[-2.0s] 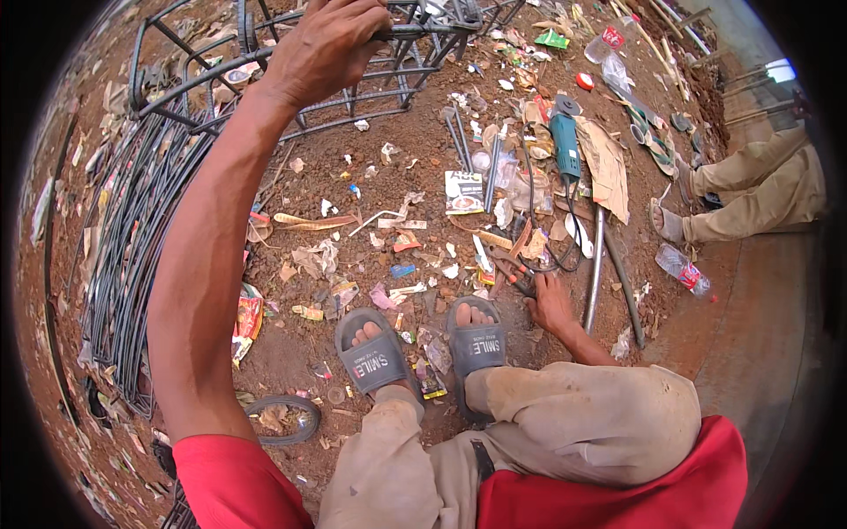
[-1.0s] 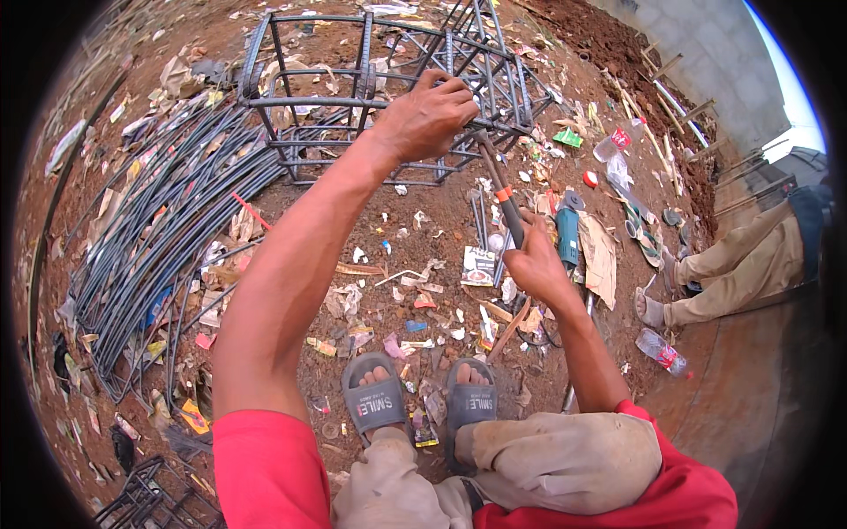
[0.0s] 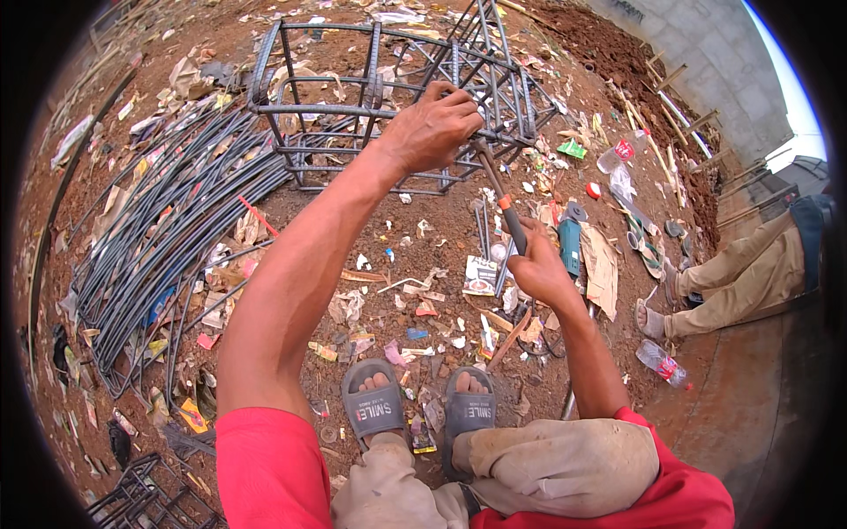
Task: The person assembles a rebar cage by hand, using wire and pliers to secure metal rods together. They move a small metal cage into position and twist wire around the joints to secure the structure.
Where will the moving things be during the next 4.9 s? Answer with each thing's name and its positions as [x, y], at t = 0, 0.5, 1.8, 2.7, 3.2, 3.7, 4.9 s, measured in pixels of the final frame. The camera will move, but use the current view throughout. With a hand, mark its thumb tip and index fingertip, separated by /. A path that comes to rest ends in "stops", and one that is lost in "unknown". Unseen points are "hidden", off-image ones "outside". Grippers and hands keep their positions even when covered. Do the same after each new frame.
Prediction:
left hand: [460, 133]/[472, 124] [459, 134]/[470, 126] [459, 130]/[471, 124] [460, 133]/[472, 125] [460, 142]/[472, 132] [453, 140]/[467, 129] [452, 147]/[462, 138]
right hand: [517, 260]/[506, 230] [521, 258]/[510, 233] [491, 267]/[488, 214] [512, 249]/[512, 232] [520, 258]/[487, 231] [511, 254]/[526, 239] [531, 251]/[538, 226]

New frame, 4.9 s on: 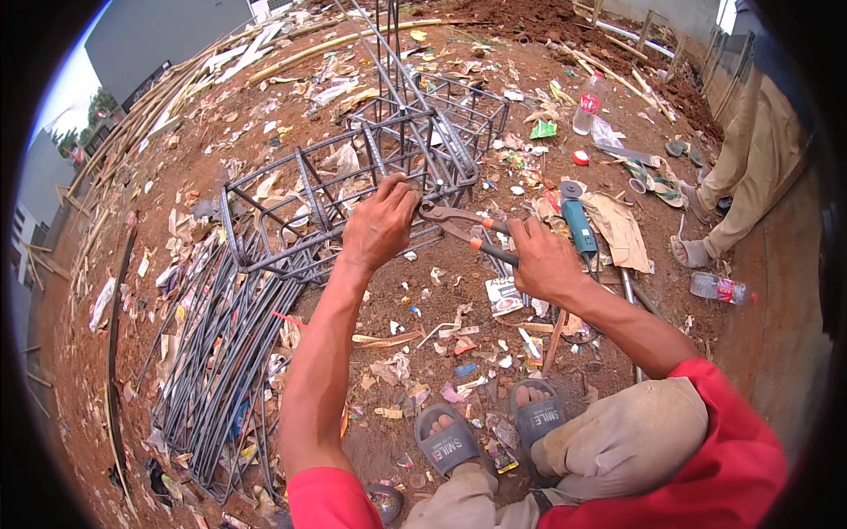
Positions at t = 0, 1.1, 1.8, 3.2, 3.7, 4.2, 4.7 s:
pliers with orange and black handles: [474, 230] [453, 275] [470, 291] [521, 337] [531, 347] stops
rebar cage with two long upright rods: [351, 192] [364, 202] [362, 206] [366, 228] [398, 292] [396, 316] [401, 318]
left hand: [410, 209]/[414, 197] [406, 228]/[417, 213] [399, 235]/[389, 167] [412, 240]/[393, 215] [454, 358]/[445, 345] [460, 388]/[450, 375] [338, 435]/[326, 428]
right hand: [523, 260]/[517, 236] [489, 326]/[461, 316] [483, 335]/[460, 327] [543, 356]/[531, 326] [422, 136]/[468, 62] [496, 288]/[527, 186] [570, 246]/[516, 218]

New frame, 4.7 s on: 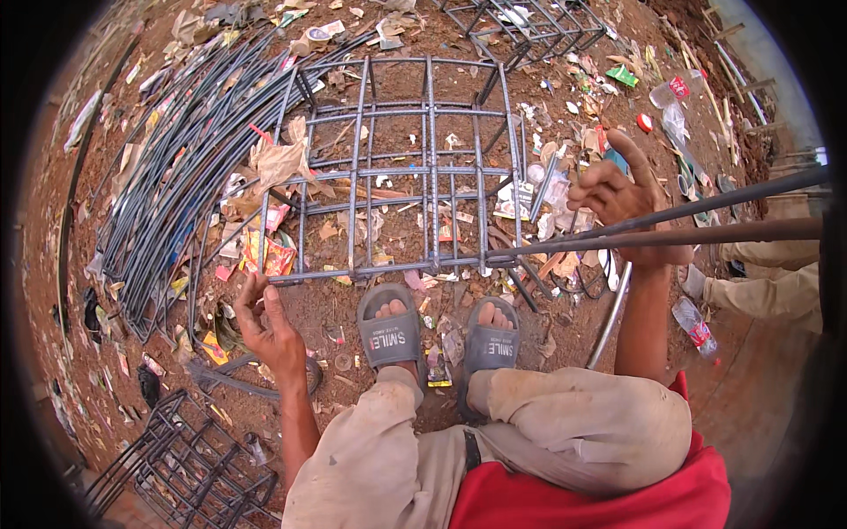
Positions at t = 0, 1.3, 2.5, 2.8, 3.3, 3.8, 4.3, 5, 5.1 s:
rebar cage with two long upright rods: [397, 169] [411, 114] [421, 112] stops
long rebar rod with hooked end: hidden hidden hidden hidden hidden hidden [185, 234] [97, 251] [73, 253]
long rebar rod with hooked end: hidden hidden hidden hidden hidden hidden [186, 237] [99, 254] [76, 257]
left hand: [274, 288]/[263, 274] [303, 38]/[292, 42] [167, 219]/[152, 197] [177, 209]/[170, 190] [181, 233]/[178, 227] [172, 231]/[168, 228] [181, 257]/[176, 254] [77, 305]/[69, 313] [48, 314]/[43, 320]
right hand: [662, 199]/[605, 127] [525, 119]/[520, 123] [632, 305]/[632, 295] [620, 309]/[621, 300] [599, 312]/[600, 303] [587, 310]/[588, 301] [567, 303]/[568, 294] [520, 324]/[521, 308] [545, 324]/[548, 308]

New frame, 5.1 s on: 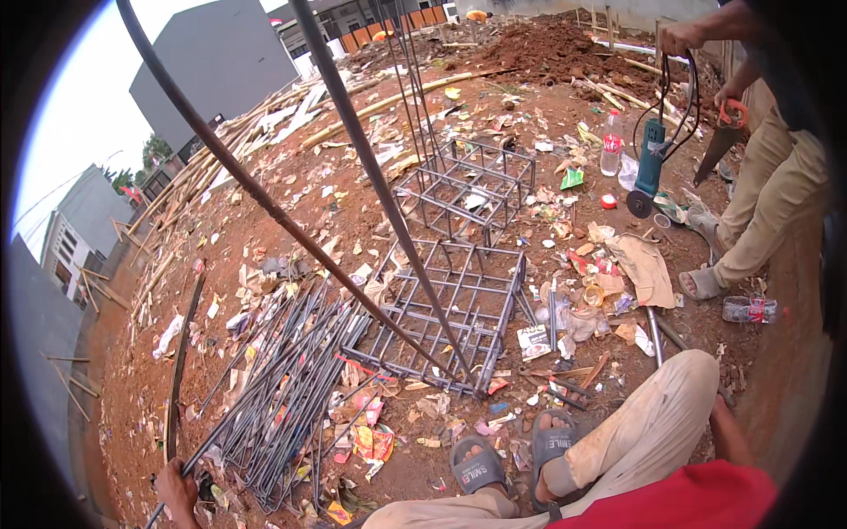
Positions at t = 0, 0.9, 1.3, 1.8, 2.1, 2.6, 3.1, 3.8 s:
long rebar rod with hooked end: [212, 439] [150, 414] [168, 452] [711, 105] [643, 259] [675, 220] [566, 232] [458, 260]
long rebar rod with hooked end: [214, 442] [149, 419] [168, 458] [647, 289] [178, 346] [200, 449] [293, 429] hidden
left hand: [186, 469]/[179, 472] [174, 440]/[203, 441] [147, 455]/[221, 452] [569, 386]/[562, 366] [169, 394]/[314, 345] [224, 472]/[248, 480] [300, 460]/[295, 466] [417, 373]/[403, 346]
right hand: [593, 414]/[592, 402] [702, 352]/[704, 332] [721, 318]/[721, 279] unknown

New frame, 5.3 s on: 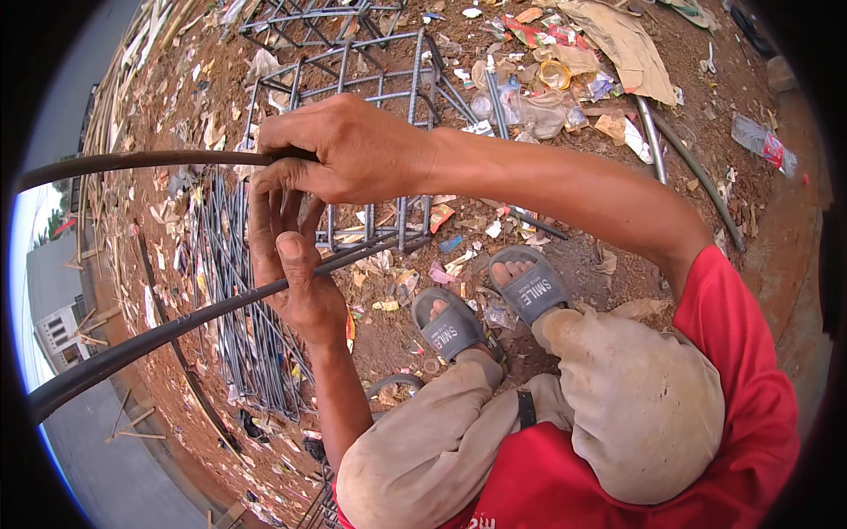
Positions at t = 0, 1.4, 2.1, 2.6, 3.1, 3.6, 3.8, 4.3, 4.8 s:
long rebar rod with hooked end: [258, 159] [247, 238] [211, 266] [199, 263] [196, 254] [223, 236] [265, 176] [262, 160] [272, 176]
left hand: [282, 237]/[259, 178] [367, 232]/[370, 243] [360, 227]/[349, 209] [361, 231]/[358, 221] [398, 221]/[391, 214] [393, 213]/[390, 206] [397, 209]/[392, 202] [409, 217]/[387, 189] [408, 213]/[398, 195]
right hand: [266, 187]/[279, 166] [265, 282]/[273, 255] [211, 278]/[237, 266] [224, 255]/[208, 259] [224, 241]/[205, 252] [233, 241]/[248, 231] [232, 220]/[270, 217] [227, 195]/[265, 193] [238, 223]/[275, 207]

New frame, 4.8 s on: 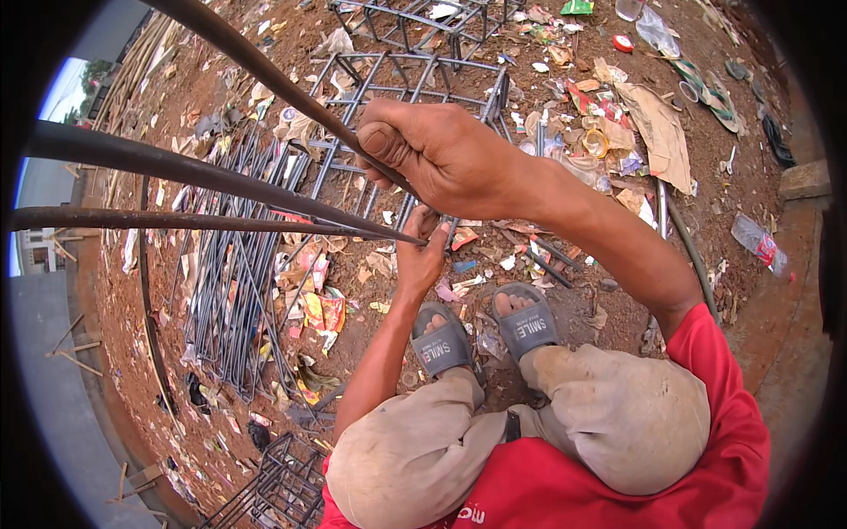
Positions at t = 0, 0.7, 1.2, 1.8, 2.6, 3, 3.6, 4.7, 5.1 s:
long rebar rod with hooked end: [351, 138] [312, 161] [334, 134] [317, 141] [311, 130] [318, 144] [311, 155] [383, 133] [338, 135]
left hand: [445, 222]/[438, 204] [426, 220]/[428, 217] [434, 213]/[432, 204] [436, 214]/[433, 204] [435, 209]/[432, 202] [436, 211]/[435, 202] [434, 214]/[430, 203] [443, 210]/[441, 203] [439, 209]/[436, 208]
right hand: [360, 147]/[377, 156] [339, 163]/[355, 158] [350, 137]/[368, 153] [361, 158]/[369, 145] [376, 162]/[368, 141] [582, 126]/[579, 110] [530, 236]/[536, 115] [544, 213]/[543, 208] [541, 207]/[545, 200]

